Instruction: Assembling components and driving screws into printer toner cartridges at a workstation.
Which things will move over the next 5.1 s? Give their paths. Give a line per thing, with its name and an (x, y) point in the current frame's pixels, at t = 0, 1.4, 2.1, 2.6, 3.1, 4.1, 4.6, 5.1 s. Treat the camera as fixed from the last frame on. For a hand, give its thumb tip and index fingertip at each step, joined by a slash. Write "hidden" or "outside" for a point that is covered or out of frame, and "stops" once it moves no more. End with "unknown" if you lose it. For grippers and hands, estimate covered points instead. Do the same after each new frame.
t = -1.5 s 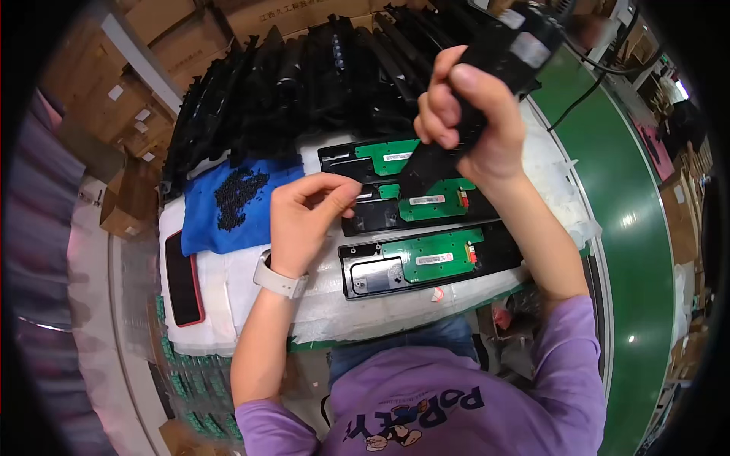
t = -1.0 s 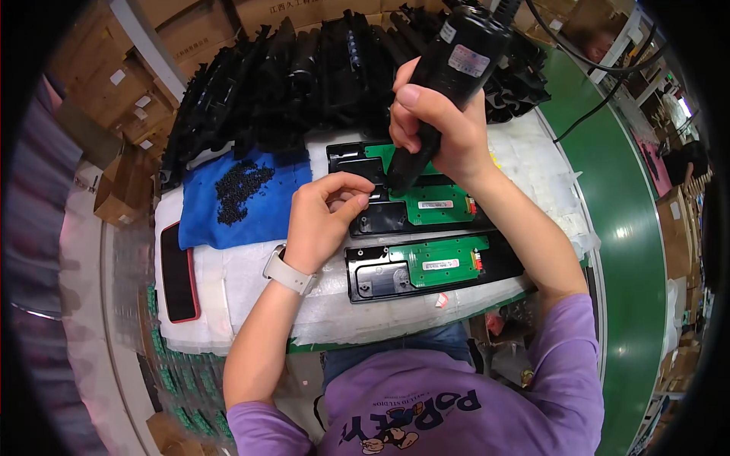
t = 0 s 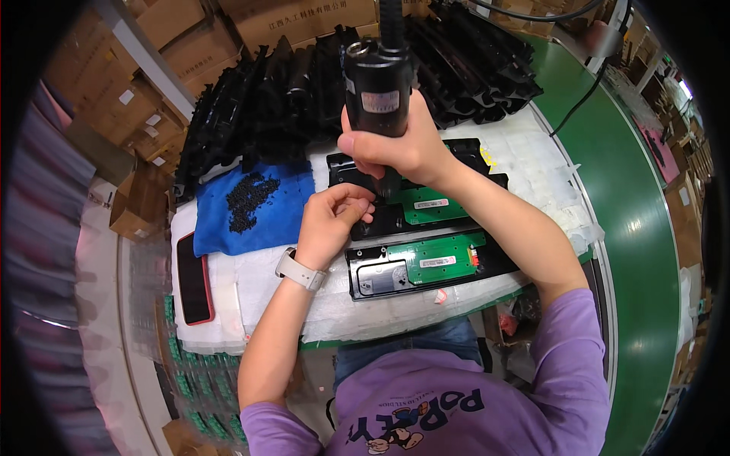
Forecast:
black electric screwdriver: (380, 108) (489, 149) (487, 175) (526, 180) (515, 176) (535, 181) (533, 188) (520, 145)
left hand: (367, 203)/(373, 199) (406, 252)/(401, 237) (405, 239)/(396, 231) (262, 192)/(258, 187) (258, 168)/(269, 167) (394, 228)/(400, 220) (397, 236)/(405, 230) (404, 240)/(406, 236)
right hand: (343, 145)/(357, 144) (452, 163)/(436, 149) (427, 218)/(430, 184) (531, 245)/(492, 206) (461, 223)/(459, 191) (602, 181)/(559, 136) (605, 193)/(559, 143) (488, 137)/(476, 134)

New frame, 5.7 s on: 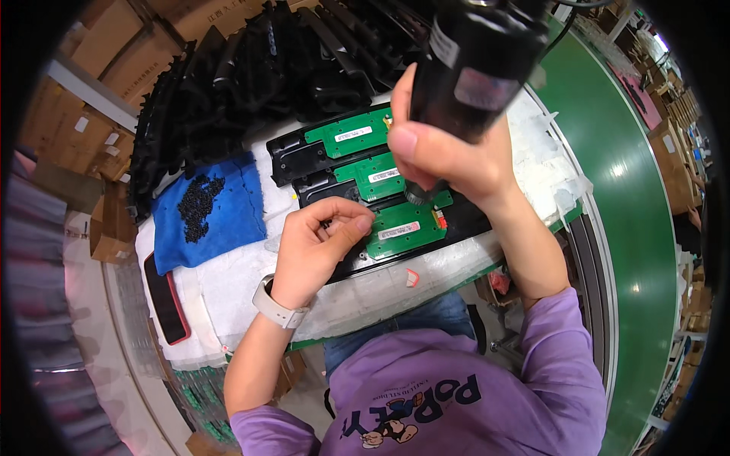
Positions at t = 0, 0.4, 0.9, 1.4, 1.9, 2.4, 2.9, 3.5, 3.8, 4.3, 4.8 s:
black electric screwdriver: (462, 91) (517, 116) (498, 126) (480, 113) (401, 108) (465, 114) (494, 126) (463, 134) (445, 148) (463, 145) (491, 128)
left hand: (368, 218)/(372, 218) (365, 220)/(367, 217) (367, 230)/(365, 221) (307, 189)/(322, 179) (298, 181)/(320, 183) (321, 203)/(317, 190) (355, 220)/(359, 207) (294, 184)/(309, 175) (296, 184)/(313, 178) (315, 191)/(313, 182) (359, 218)/(353, 218)
right hand: (395, 136)/(405, 124) (585, 91)/(512, 52) (548, 77)/(501, 54) (473, 79)/(420, 77) (328, 170)/(347, 171) (419, 144)/(398, 121) (573, 91)/(509, 58) (404, 186)/(376, 150) (353, 230)/(366, 194) (404, 216)/(373, 169) (566, 85)/(503, 52)

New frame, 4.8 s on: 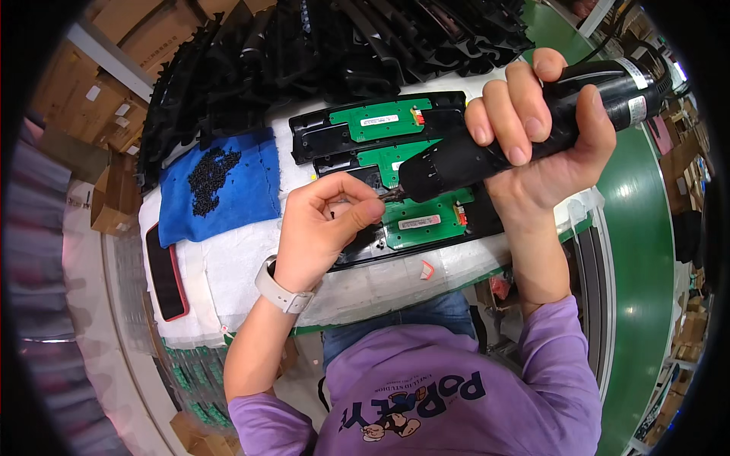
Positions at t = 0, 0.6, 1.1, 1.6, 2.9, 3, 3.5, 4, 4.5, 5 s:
black electric screwdriver: (530, 128) (527, 123) (523, 97) (521, 118) (551, 140) (551, 140) (555, 149) (543, 146) (545, 126) (527, 130)
left hand: (380, 204)/(374, 204) (380, 202)/(382, 197) (317, 171)/(326, 159) (338, 181)/(341, 162) (374, 202)/(381, 200) (375, 205)/(382, 197) (379, 212)/(387, 211) (373, 208)/(374, 195) (369, 201)/(375, 191) (369, 192)/(382, 192)
right hand: (601, 98)/(550, 59) (570, 72)/(539, 60) (478, 113)/(471, 122) (446, 159)/(456, 134) (619, 129)/(578, 85) (621, 130)/(577, 86) (619, 147)/(572, 101) (613, 125)/(568, 81) (560, 100)/(515, 96) (451, 201)/(450, 163)

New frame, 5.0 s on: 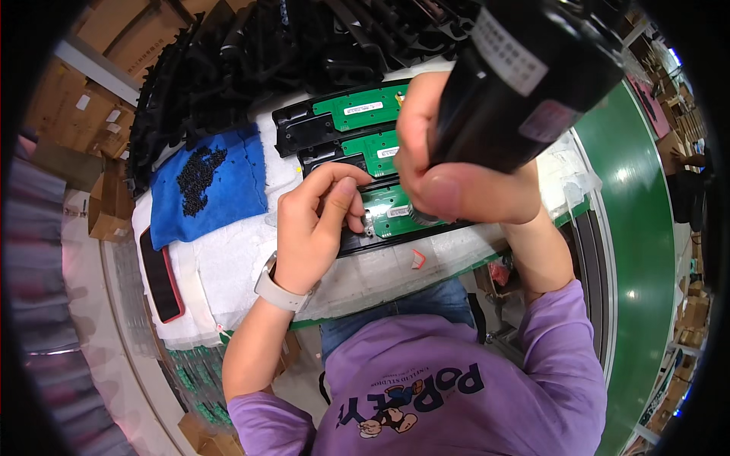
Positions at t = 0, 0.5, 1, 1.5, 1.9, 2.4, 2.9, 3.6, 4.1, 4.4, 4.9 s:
black electric screwdriver: (508, 105) (528, 106) (535, 122) (569, 89) (559, 89) (535, 84) (580, 104) (547, 126) (550, 156) stops
left hand: (352, 181)/(367, 181) (352, 179)/(354, 168) (371, 212)/(371, 197) (284, 172)/(271, 143) (198, 200)/(191, 198) (191, 179)/(189, 177) (264, 166)/(268, 167) (360, 206)/(364, 201) (357, 224)/(364, 226) (352, 221)/(366, 216) (355, 220)/(364, 212)
right hand: (426, 185)/(427, 146) (517, 144)/(450, 102) (617, 105)/(553, 61) (563, 79)/(524, 66) (538, 80)/(508, 67) (490, 95)/(492, 106) (577, 103)/(531, 71) (616, 120)/(550, 64) (624, 180)/(565, 107) (628, 180)/(578, 113) (629, 178)/(577, 107)

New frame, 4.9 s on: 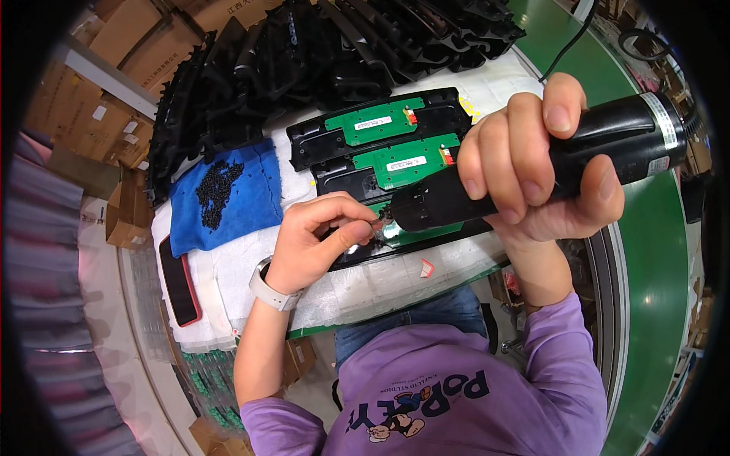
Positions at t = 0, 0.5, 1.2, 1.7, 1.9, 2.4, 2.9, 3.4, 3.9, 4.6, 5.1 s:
black electric screwdriver: (542, 161) (540, 162) (512, 136) (518, 149) (519, 160) (509, 167) (486, 143) (478, 127) (226, 182) (153, 228) (441, 114)
left hand: (366, 230)/(374, 223) (367, 228)/(376, 222) (368, 225)/(371, 219) (371, 226)/(365, 222) (378, 230)/(369, 225) (381, 230)/(372, 225) (372, 224)/(367, 220) (352, 206)/(346, 202) (333, 190)/(335, 184) (318, 188)/(324, 175) (344, 214)/(347, 200)
right hand: (618, 179)/(561, 114) (611, 181)/(551, 116) (554, 82)/(514, 73) (595, 108)/(548, 69) (613, 133)/(562, 82) (605, 143)/(548, 95) (546, 79)/(514, 77) (537, 52)/(490, 46) (319, 129)/(317, 106) (282, 191)/(298, 162) (543, 46)/(449, 19)

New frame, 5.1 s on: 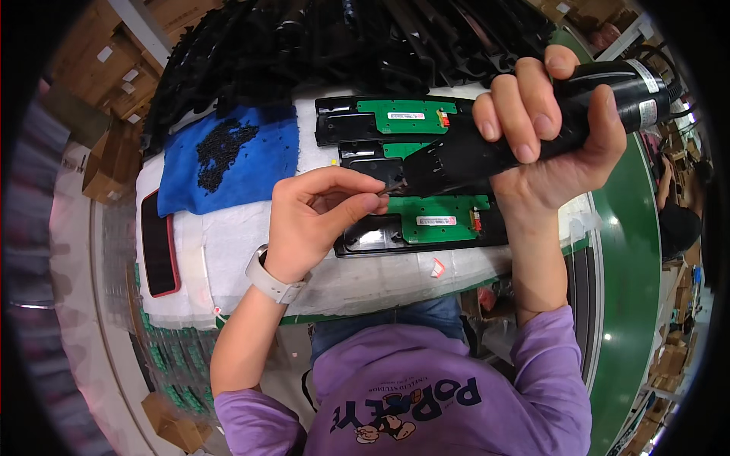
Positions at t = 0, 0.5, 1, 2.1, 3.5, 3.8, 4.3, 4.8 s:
black electric screwdriver: (536, 129) (588, 167) (595, 174) (568, 158) (584, 165) stops
black plastic panel with green circuit board: (431, 221) (431, 221) (436, 222) (437, 161) hidden hidden hidden hidden
black plastic panel with green circuit board: (403, 117) (403, 117) (403, 117) (403, 117) (433, 161) (424, 174) (579, 213) (632, 283)
left hand: (373, 199)/(379, 185) (403, 251)/(405, 196) (403, 260)/(412, 224) (403, 136)/(403, 124) (432, 209)/(443, 205) (421, 197)/(434, 205) (438, 243)/(447, 229) (439, 230)/(450, 227)
right hand: (618, 107)/(566, 60) (632, 168)/(590, 127) (569, 197)/(550, 158) (553, 172)/(569, 154) (480, 148)/(471, 133) (457, 196)/(443, 156) (587, 230)/(590, 187) (651, 244)/(662, 239)

